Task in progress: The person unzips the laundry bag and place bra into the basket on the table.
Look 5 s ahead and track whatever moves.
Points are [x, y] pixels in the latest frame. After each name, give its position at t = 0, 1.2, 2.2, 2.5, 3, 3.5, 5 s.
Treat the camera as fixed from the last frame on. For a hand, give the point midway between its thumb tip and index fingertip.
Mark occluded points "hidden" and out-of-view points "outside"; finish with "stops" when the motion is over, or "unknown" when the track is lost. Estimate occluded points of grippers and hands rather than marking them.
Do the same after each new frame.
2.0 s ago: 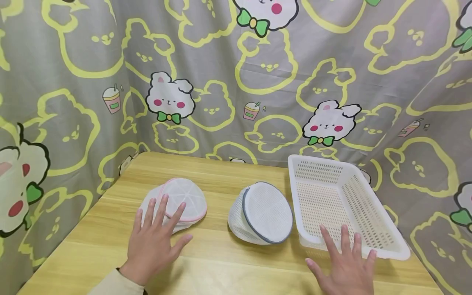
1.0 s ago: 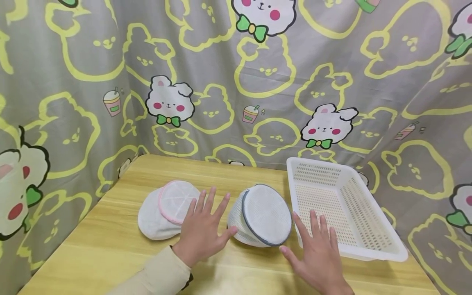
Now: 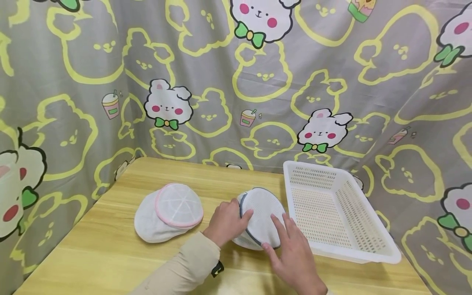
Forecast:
white mesh laundry bag with blue trim: [257, 219] [241, 239] [237, 247] [236, 244] [237, 216] [236, 213] [241, 217]
left hand: [245, 211] [227, 214] [230, 214] [229, 212] [221, 203] [223, 206] [233, 215]
right hand: [269, 231] [269, 217] [263, 228] [260, 224] [267, 222] [257, 231] [250, 234]

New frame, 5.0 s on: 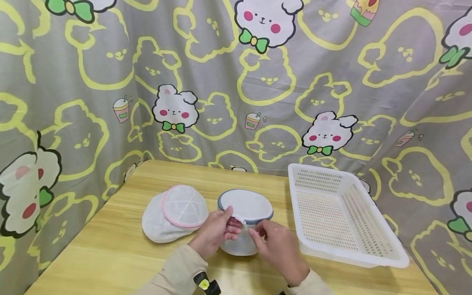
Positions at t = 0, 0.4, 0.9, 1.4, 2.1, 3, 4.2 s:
right hand: [254, 235] [252, 235] [255, 239] [257, 241] [262, 239] [267, 238] [271, 236]

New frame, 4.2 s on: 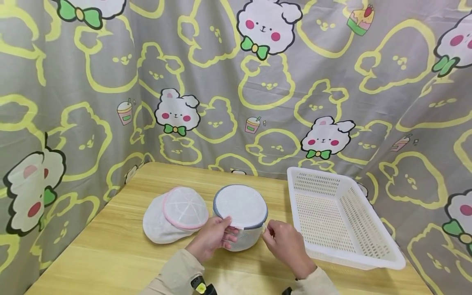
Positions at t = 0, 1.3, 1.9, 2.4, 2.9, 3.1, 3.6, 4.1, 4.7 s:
left hand: [235, 224] [251, 238] [249, 237] [246, 236] [245, 235] [244, 234] [242, 234] [240, 233] [237, 233]
right hand: [270, 237] [255, 247] [255, 246] [260, 246] [262, 245] [263, 245] [266, 245] [269, 244] [271, 244]

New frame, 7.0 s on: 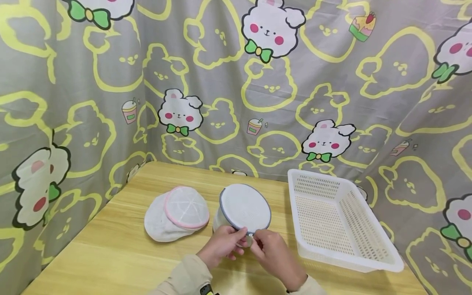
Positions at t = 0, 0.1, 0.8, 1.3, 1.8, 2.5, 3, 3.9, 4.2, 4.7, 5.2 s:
left hand: [247, 237] [247, 237] [245, 237] [242, 235] [239, 234] [242, 233] [241, 235] [241, 235] [240, 235] [238, 234] [234, 234]
right hand: [255, 247] [254, 248] [257, 248] [262, 245] [267, 244] [271, 243] stops

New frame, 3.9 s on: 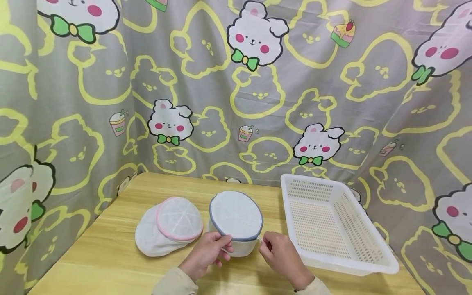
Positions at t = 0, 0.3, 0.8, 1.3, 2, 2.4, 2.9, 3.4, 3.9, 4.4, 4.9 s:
left hand: [233, 243] [233, 244] [230, 243] [226, 243] [225, 244] [228, 247] [239, 252] [241, 246] [239, 246] stops
right hand: [266, 251] [267, 250] [269, 249] [268, 249] [266, 249] [265, 251] [258, 252] [254, 257] [256, 254] [261, 253] [262, 253]

